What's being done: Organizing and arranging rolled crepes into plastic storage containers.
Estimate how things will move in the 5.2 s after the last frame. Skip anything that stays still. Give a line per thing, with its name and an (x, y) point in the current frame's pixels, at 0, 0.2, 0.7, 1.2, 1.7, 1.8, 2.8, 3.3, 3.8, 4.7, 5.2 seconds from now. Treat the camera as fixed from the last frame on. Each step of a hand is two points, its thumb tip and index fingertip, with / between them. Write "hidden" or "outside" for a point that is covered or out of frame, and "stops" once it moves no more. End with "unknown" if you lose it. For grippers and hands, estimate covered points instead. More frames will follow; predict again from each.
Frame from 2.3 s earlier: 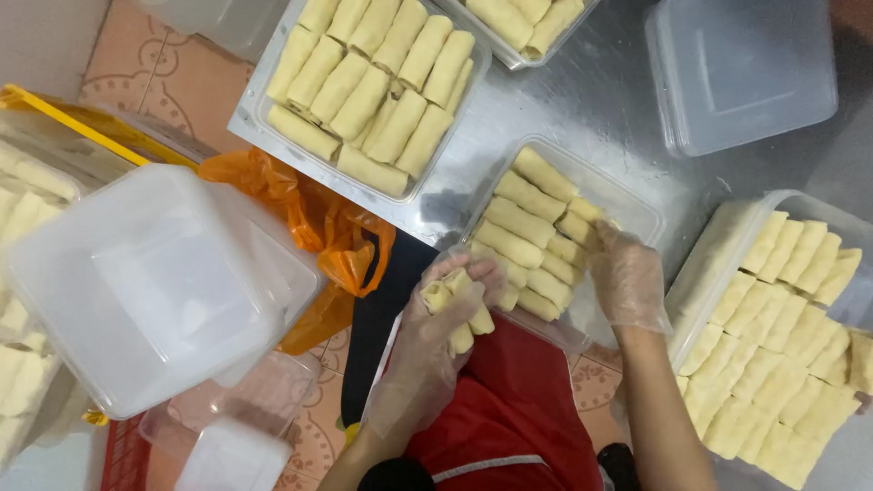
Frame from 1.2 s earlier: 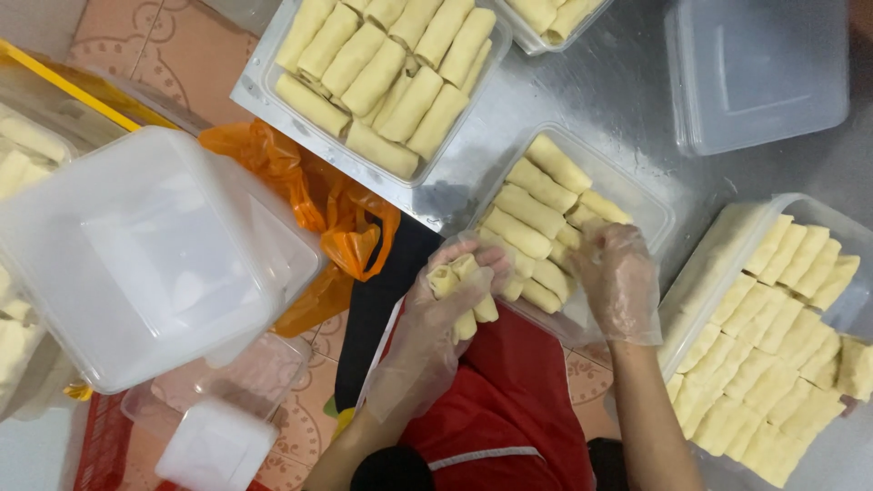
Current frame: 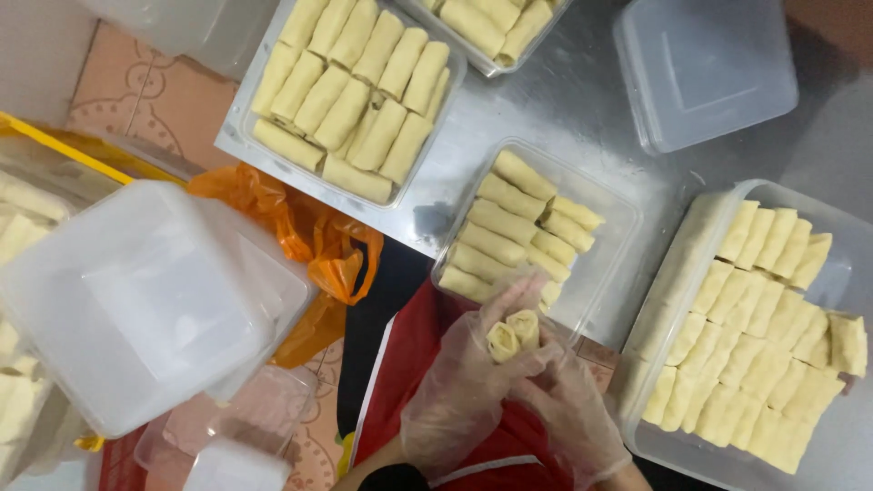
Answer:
clear square container of crepes: (537, 243) (537, 243) (537, 243) (537, 243) (537, 243) (537, 243) (573, 235) (573, 231) (569, 237) (570, 231) (610, 246)
rolled yellow crepe: (502, 342) (536, 340) (605, 241) (624, 215) (573, 298) (533, 271) (530, 280) (538, 291) (545, 301) (545, 301) (550, 281)
rolled yellow crepe: (524, 330) (568, 336) (645, 250) (666, 228) (623, 309) (632, 301) (624, 212) (643, 218) (631, 180) (619, 177) (629, 194)
left hand: (525, 335)/(520, 282) (575, 356)/(530, 266) (585, 262)/(611, 254) (619, 229)/(612, 187) (614, 300)/(613, 280) (560, 294)/(552, 253) (552, 264)/(561, 242) (601, 274)/(598, 221) (599, 236)/(593, 215) (607, 219)/(593, 203) (614, 167)/(655, 149)
right hand: (508, 377)/(508, 328) (542, 371)/(542, 316) (598, 243)/(637, 235) (619, 215)/(632, 209) (601, 309)/(594, 284) (595, 294)/(589, 273) (599, 203)/(622, 207) (616, 214)/(636, 193) (616, 201)/(620, 199) (611, 195)/(609, 190) (499, 302)/(526, 289)

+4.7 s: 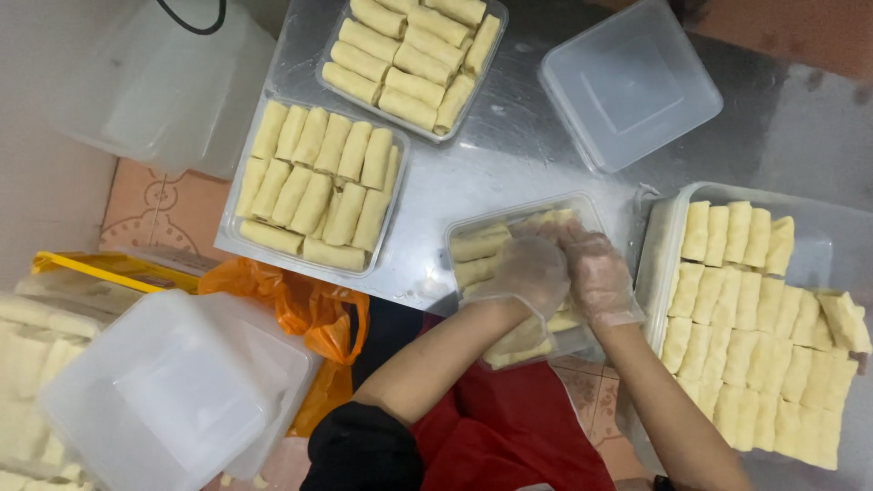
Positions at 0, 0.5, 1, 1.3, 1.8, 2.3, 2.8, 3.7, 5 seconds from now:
clear square container of crepes: (533, 280) (551, 294) (533, 287) (529, 289) (530, 284) (528, 281) (508, 301) stops
rolled yellow crepe: (518, 349) (509, 333) (615, 294) (587, 292) (583, 294) (617, 329) stops
rolled yellow crepe: (563, 225) (564, 290) stops
rolled yellow crepe: (844, 322) (844, 322) (844, 322) (844, 322) (844, 322) (844, 322) (823, 316) (497, 349) (505, 368)
handful of rolled crepes: (760, 237) (760, 237) (760, 237) (760, 237) (760, 237) (760, 237) (760, 237) (760, 237) (741, 252)
left hand: (563, 264)/(551, 250) (537, 224)/(569, 204) (574, 345)/(551, 342) (557, 343)/(551, 339) (555, 365)/(536, 358) (555, 365)/(552, 337) (460, 365)/(504, 357) (472, 365)/(480, 338) (570, 392)/(578, 379)
right hand: (568, 240)/(565, 235) (471, 359)/(496, 342) (597, 304)/(604, 281) (585, 305)/(587, 293) (590, 312)/(591, 317) (684, 289)/(693, 293) (800, 311)/(808, 297) (492, 360)/(490, 339) (725, 244)/(729, 248)

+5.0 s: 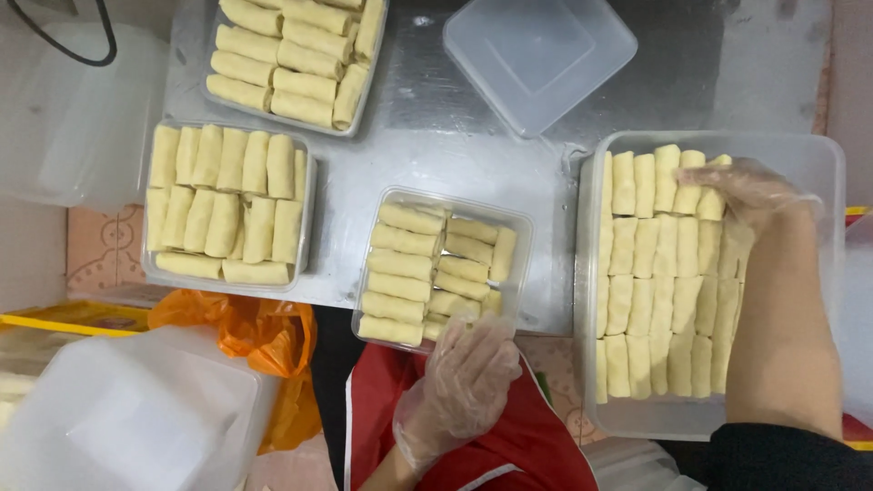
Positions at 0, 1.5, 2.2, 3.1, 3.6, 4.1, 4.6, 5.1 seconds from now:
handful of rolled crepes: (690, 183) (318, 408) (330, 413) (327, 411) (339, 402) (336, 402) (428, 454) (383, 426)
rolled yellow crepe: hidden (469, 298) (466, 287) (468, 299) (476, 271) (470, 279) (464, 287) (464, 287)
left hand: (507, 364)/(510, 350) (324, 377)/(319, 345) (360, 392)/(361, 350) (354, 381)/(358, 347) (370, 378)/(367, 344) (358, 372)/(365, 331) (431, 401)/(435, 390) (380, 381)/(383, 361)
right hand: (675, 177)/(685, 180) (453, 328)/(453, 265) (464, 319)/(465, 298) (453, 334)/(454, 285) (475, 279)/(473, 233) (462, 297)/(455, 272) (443, 447)/(426, 408) (466, 236)/(454, 223)

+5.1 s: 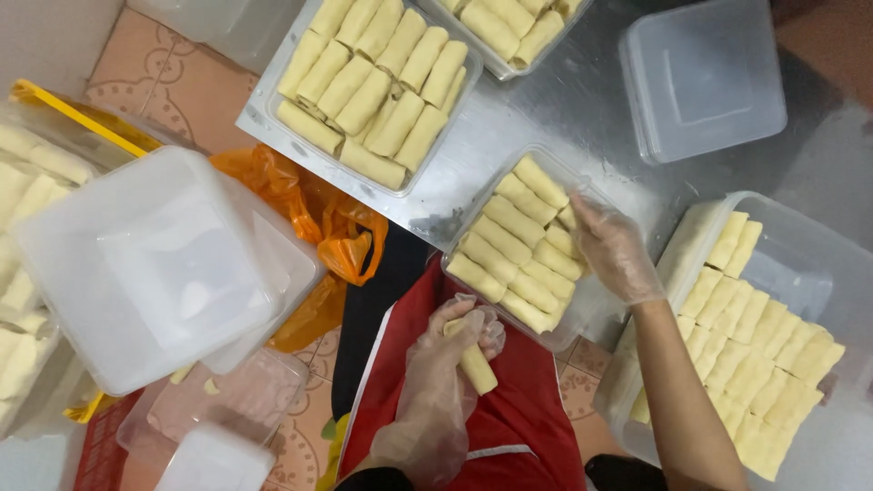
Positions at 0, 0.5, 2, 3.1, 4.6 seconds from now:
handful of rolled crepes: (471, 356) (460, 345) (551, 323) (539, 285) hidden
pair of rolled crepes: (735, 244) (735, 244) (735, 244) (735, 244) (717, 233)
left hand: (477, 314)/(469, 299) (468, 309)/(462, 293) (544, 345)/(528, 307) (533, 337)/(529, 305) (532, 325)/(535, 300)
right hand: (579, 216)/(567, 200) (568, 219)/(568, 201) (556, 337)/(549, 304) (609, 248)/(588, 212) (698, 228)/(726, 221)

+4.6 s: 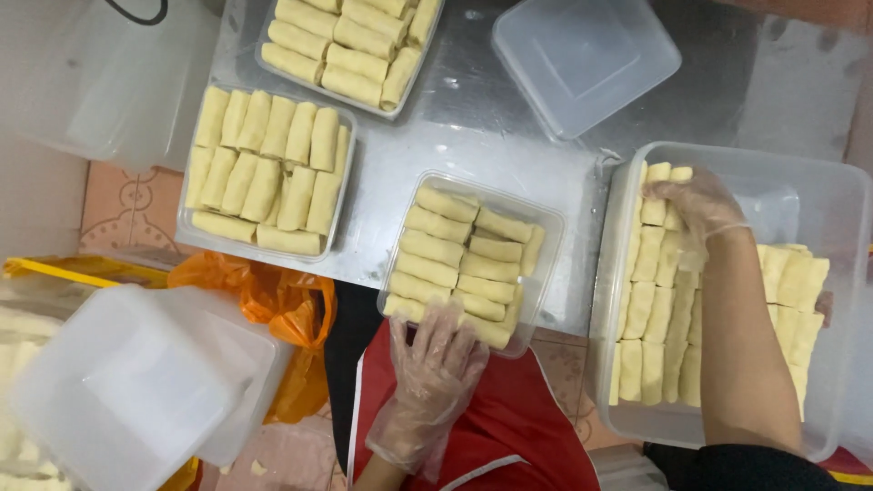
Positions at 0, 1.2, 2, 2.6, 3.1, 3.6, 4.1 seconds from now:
pair of rolled crepes: (667, 191) (463, 296) (484, 264) (469, 313) (478, 264) (473, 259) (490, 269)
pair of rolled crepes: hidden hidden hidden hidden hidden (623, 269) (644, 253)
left hand: (481, 348)/(470, 325) (469, 359)/(465, 341) (480, 362)/(459, 325) (491, 370)/(474, 333) (493, 367)/(476, 329) (492, 317)/(482, 280) (473, 325)/(459, 275)
right hand: (643, 193)/(676, 175) (460, 323)/(473, 265) (496, 280)/(491, 226) (507, 317)/(508, 305) (488, 273)/(491, 236) (491, 266)/(484, 240) (631, 194)/(636, 189)

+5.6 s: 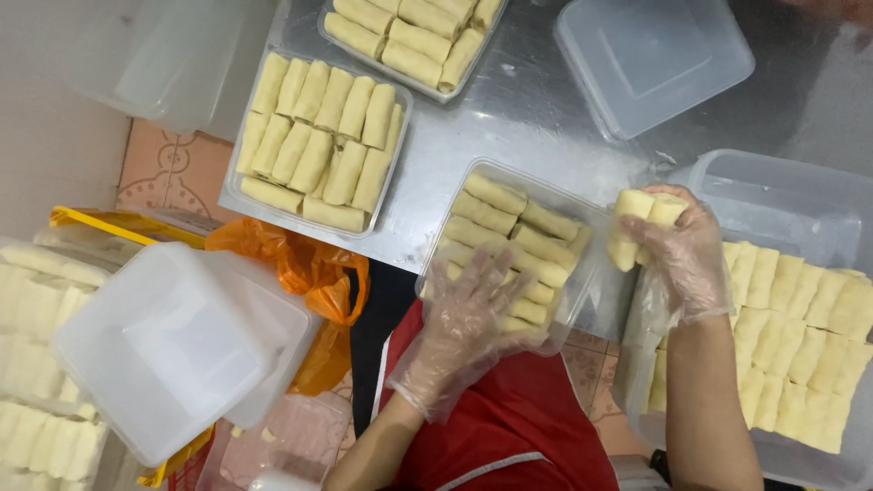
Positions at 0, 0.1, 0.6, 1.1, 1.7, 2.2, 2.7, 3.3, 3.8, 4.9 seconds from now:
pair of rolled crepes: (644, 226) (649, 223) (585, 215) (554, 208) (614, 244) (585, 248) stops
pair of rolled crepes: hidden hidden hidden hidden hidden (682, 260) (682, 260) (682, 258) (692, 257) (566, 380)
left hand: (539, 343)/(533, 268) (535, 339)/(530, 272) (532, 300)/(531, 281) (535, 295)/(517, 276) (565, 279)/(556, 214) (549, 286)/(549, 225) (535, 269)/(538, 224) (685, 465)/(675, 419) (672, 451)/(683, 413) (576, 392)/(582, 363)
right hand: (623, 221)/(642, 193) (630, 218)/(647, 193) (566, 223)/(574, 189) (539, 224)/(536, 199) (600, 227)/(632, 207) (570, 276)/(583, 242) (717, 228)/(702, 225) (676, 263)/(659, 220) (679, 283)/(661, 229) (560, 391)/(573, 341)

